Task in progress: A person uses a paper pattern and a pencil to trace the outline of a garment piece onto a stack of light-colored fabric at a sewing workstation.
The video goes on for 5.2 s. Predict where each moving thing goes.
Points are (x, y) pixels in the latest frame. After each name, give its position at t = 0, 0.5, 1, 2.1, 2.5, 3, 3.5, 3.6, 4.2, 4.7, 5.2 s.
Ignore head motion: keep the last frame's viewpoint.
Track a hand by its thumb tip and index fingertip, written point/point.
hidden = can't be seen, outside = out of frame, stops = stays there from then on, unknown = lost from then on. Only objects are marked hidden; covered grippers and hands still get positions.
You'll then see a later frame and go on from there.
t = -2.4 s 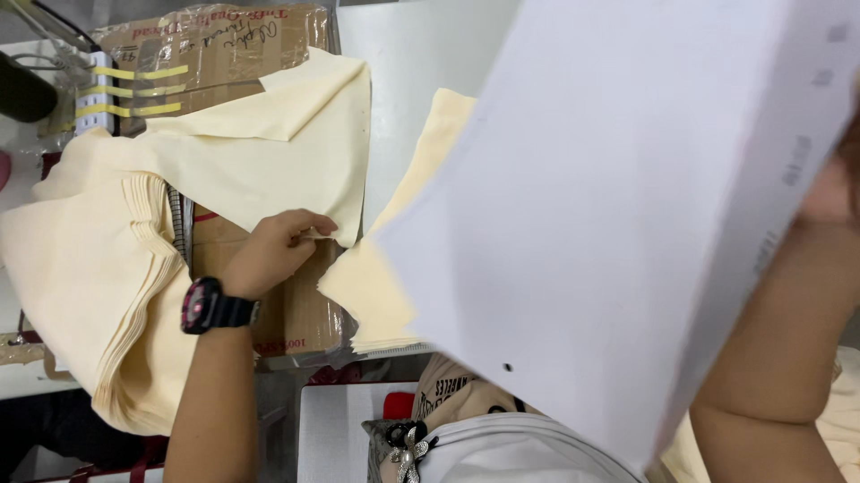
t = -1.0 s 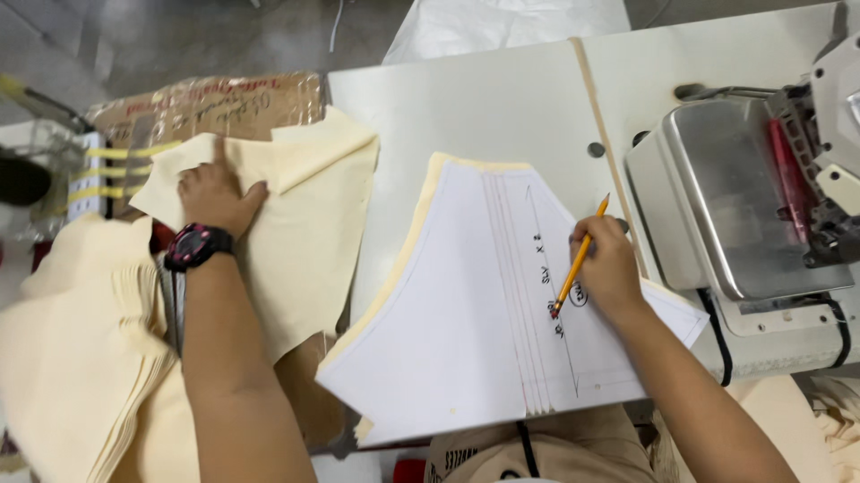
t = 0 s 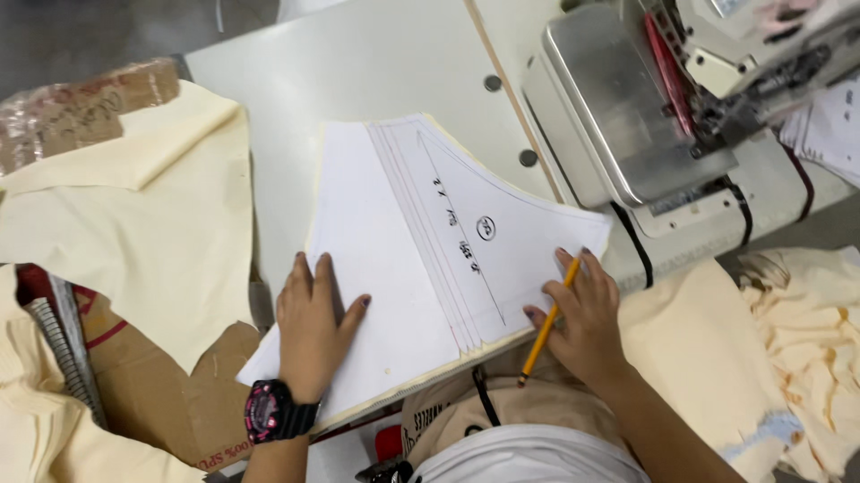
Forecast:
yellow pencil: (551, 318) (575, 343) (600, 347) (512, 378) (559, 321) (555, 301) (415, 95) (411, 94) (395, 98) (431, 94) (430, 93)
left hand: (371, 306)/(327, 262) (371, 308)/(329, 266) (403, 329)/(372, 274) (450, 349)/(427, 284) (450, 349)/(433, 283) stops
right hand: (528, 314)/(546, 296) (556, 332)/(563, 324) (534, 353)/(530, 340) (475, 371)/(482, 373) (505, 343)/(515, 342) (503, 330)/(494, 326) (383, 122)/(389, 122) (381, 123)/(388, 123) (380, 131)/(381, 131) (398, 119)/(408, 120) (400, 122)/(407, 119)

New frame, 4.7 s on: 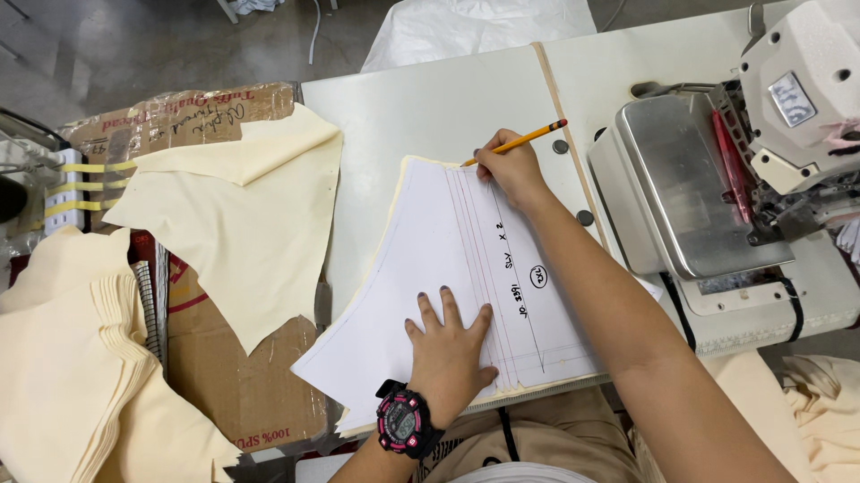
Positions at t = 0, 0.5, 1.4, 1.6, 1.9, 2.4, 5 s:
yellow pencil: (513, 144) (513, 143) (495, 142) (491, 141) (479, 172) (508, 203) hidden
left hand: (495, 380)/(485, 314) (494, 381)/(485, 315) (495, 381)/(484, 316) (495, 381)/(486, 314) (494, 380)/(485, 314) (491, 377)/(479, 322) (455, 180)/(438, 171)
right hand: (479, 160)/(489, 162) (480, 163)/(488, 161) (462, 167)/(466, 164) (461, 167)/(463, 164) (466, 174)/(450, 175) (516, 207)/(508, 201) unknown

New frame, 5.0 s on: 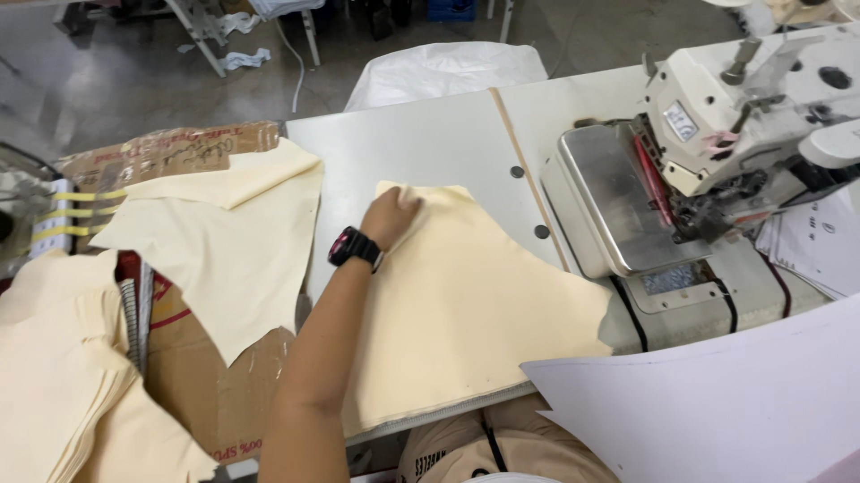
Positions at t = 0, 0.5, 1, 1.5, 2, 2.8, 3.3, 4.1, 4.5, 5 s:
white paper sleeve pattern: hidden hidden (700, 344) (448, 290) (460, 307) (461, 298) (457, 305) (449, 307) stops
yellow pencil: hidden hidden hidden (493, 212) (622, 378) (619, 380) (610, 385) (602, 385) (604, 386) (731, 424)
cream fabric piece: (464, 302) (331, 234) (234, 258) stops
left hand: (422, 210)/(407, 204) (248, 173)/(232, 167) (283, 222)/(272, 201) (355, 344)/(351, 315) (333, 363)/(318, 346) (298, 382)/(291, 365) (300, 386)/(291, 372) (293, 388)/(278, 372) (312, 384)/(293, 355) (460, 379)/(454, 339)

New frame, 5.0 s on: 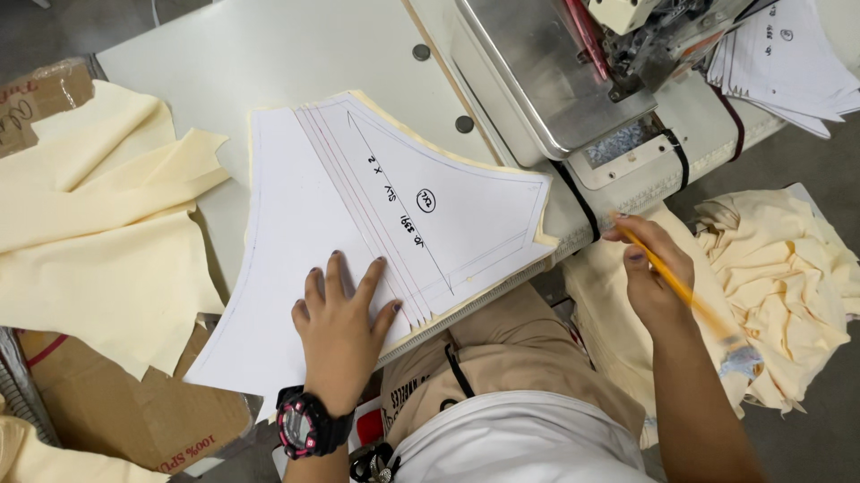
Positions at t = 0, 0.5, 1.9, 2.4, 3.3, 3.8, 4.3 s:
yellow pencil: (675, 284) (484, 285) (484, 280) (447, 174) (307, 85) (344, 56) (378, 119)
left hand: (395, 309)/(379, 269) (405, 321)/(383, 271) (403, 322)/(381, 270) (404, 325)/(381, 271) (412, 325)/(384, 273) stops
right hand: (632, 255)/(613, 234) (442, 319)/(449, 313) (442, 311)/(447, 311) (384, 203)/(382, 195) (292, 118)/(298, 121) (308, 88)/(317, 90) (393, 126)/(358, 113)

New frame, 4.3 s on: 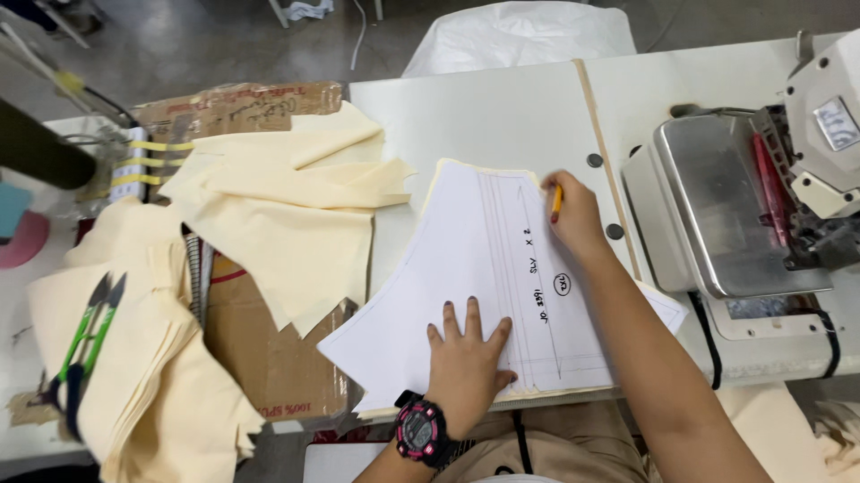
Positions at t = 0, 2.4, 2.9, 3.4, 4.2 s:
yellow pencil: (556, 203) hidden hidden hidden (612, 318)
cream fabric piece: hidden (496, 297) (290, 191) (304, 203) (304, 203)
left hand: (513, 384)/(506, 327) (484, 191)/(469, 188) (169, 123)/(143, 118) (427, 287)/(464, 270) (418, 353)/(382, 303)

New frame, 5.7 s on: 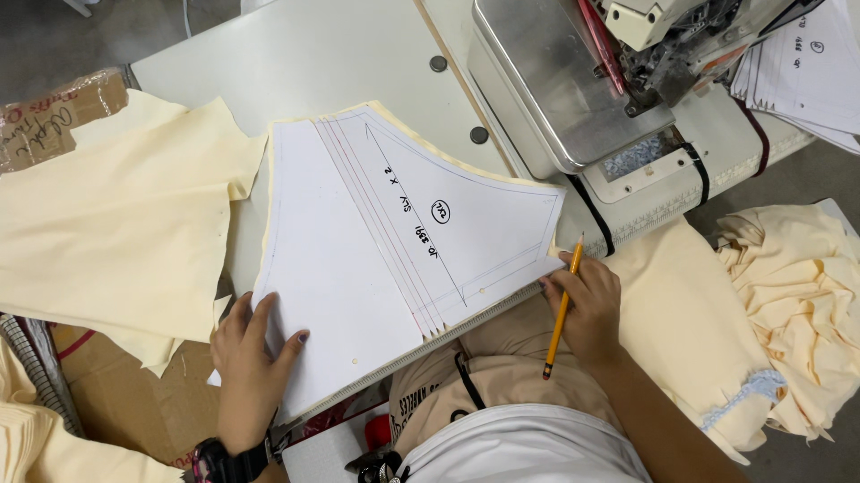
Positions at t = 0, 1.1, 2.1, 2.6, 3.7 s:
yellow pencil: (563, 306) (569, 302) (474, 316) (500, 289) (345, 80)
left hand: (303, 341)/(275, 304) (411, 311)/(387, 269) (415, 338)/(386, 268) (416, 339)/(386, 268) (425, 340)/(389, 271)
right hand: (546, 286)/(555, 291) (552, 290)/(555, 281) (433, 344)/(442, 342) (457, 320)/(464, 318) (313, 114)/(322, 117)

